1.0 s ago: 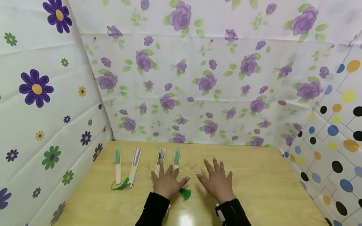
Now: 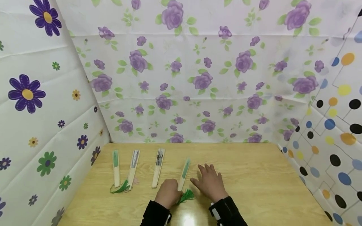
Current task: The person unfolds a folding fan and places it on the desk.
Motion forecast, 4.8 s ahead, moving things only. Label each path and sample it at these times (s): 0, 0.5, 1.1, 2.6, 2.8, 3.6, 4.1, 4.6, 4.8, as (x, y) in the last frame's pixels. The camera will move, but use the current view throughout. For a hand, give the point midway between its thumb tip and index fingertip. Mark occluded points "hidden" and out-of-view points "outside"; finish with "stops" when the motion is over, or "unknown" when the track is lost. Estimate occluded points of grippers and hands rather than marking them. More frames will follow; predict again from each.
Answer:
green folding fan with tassel: (184, 175) (197, 159) (198, 158) (195, 152) (196, 151) (195, 150) stops
left hand: (178, 191) (195, 176) (196, 178) (191, 171) (192, 172) (191, 169) (193, 171) (190, 169) (190, 170)
right hand: (193, 170) (194, 157) (194, 159) (195, 160) (195, 161) stops

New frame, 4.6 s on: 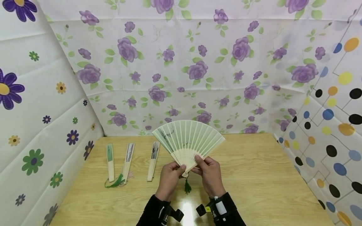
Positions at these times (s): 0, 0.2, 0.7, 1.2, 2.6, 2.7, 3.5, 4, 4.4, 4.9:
green folding fan with tassel: (188, 143) (188, 143) (186, 142) (187, 141) (188, 140) (188, 139) (188, 138) (189, 136) (195, 137) (234, 139)
left hand: (185, 163) (185, 164) (183, 162) (183, 161) (183, 160) (183, 159) (183, 159) (184, 159) (189, 158) (221, 153)
right hand: (192, 155) (192, 157) (191, 155) (191, 156) (194, 155) (193, 156) (195, 156) (199, 153) (206, 155) (238, 155)

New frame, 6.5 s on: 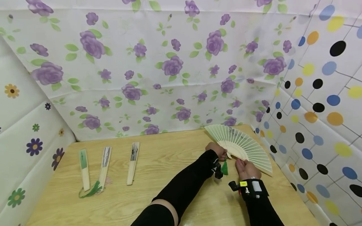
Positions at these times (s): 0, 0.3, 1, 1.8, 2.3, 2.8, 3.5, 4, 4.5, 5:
white folding fan with birds and blossoms: (133, 163) (133, 163) (141, 163) (149, 163) (170, 154) (170, 151) (172, 151) (174, 148) (172, 144) (170, 144)
right hand: (242, 158) (242, 159) (173, 157) (152, 164) (165, 154) (169, 154) stops

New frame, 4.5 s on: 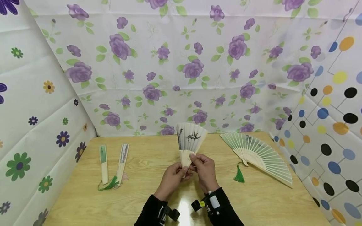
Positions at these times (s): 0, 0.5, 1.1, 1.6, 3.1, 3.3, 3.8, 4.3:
white folding fan with birds and blossoms: (189, 146) (186, 146) (186, 145) (186, 145) (183, 141) stops
left hand: (186, 166) (183, 166) (183, 165) (183, 165) (180, 161) (179, 160) stops

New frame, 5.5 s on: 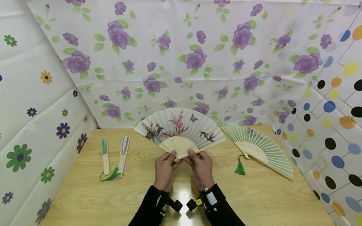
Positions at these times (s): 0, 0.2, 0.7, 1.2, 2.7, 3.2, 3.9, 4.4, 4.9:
white folding fan with birds and blossoms: (179, 132) (179, 132) (180, 131) (180, 131) (200, 140) (216, 158) (223, 164) (229, 166) (229, 166)
left hand: (176, 150) (175, 149) (176, 150) (176, 150) (194, 160) (206, 180) (210, 177) (210, 176) (179, 158)
right hand: (186, 148) (186, 147) (188, 149) (187, 147) (208, 160) (222, 177) (230, 182) (231, 181) (219, 184)

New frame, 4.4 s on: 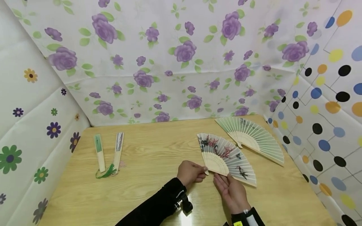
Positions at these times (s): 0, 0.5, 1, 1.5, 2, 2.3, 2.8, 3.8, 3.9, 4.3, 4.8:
white folding fan with pink flowers: (118, 152) (118, 152) (118, 143) (141, 158) (166, 156) (178, 154) (181, 151) (177, 146) stops
left hand: (204, 167) (174, 152) (122, 149) (136, 165) (165, 162) (177, 166) (180, 166) (177, 164) (177, 163) (174, 161) (174, 160)
right hand: (225, 171) (213, 175) (171, 160) (162, 155) (161, 149) (173, 147) (176, 148) (174, 154) stops

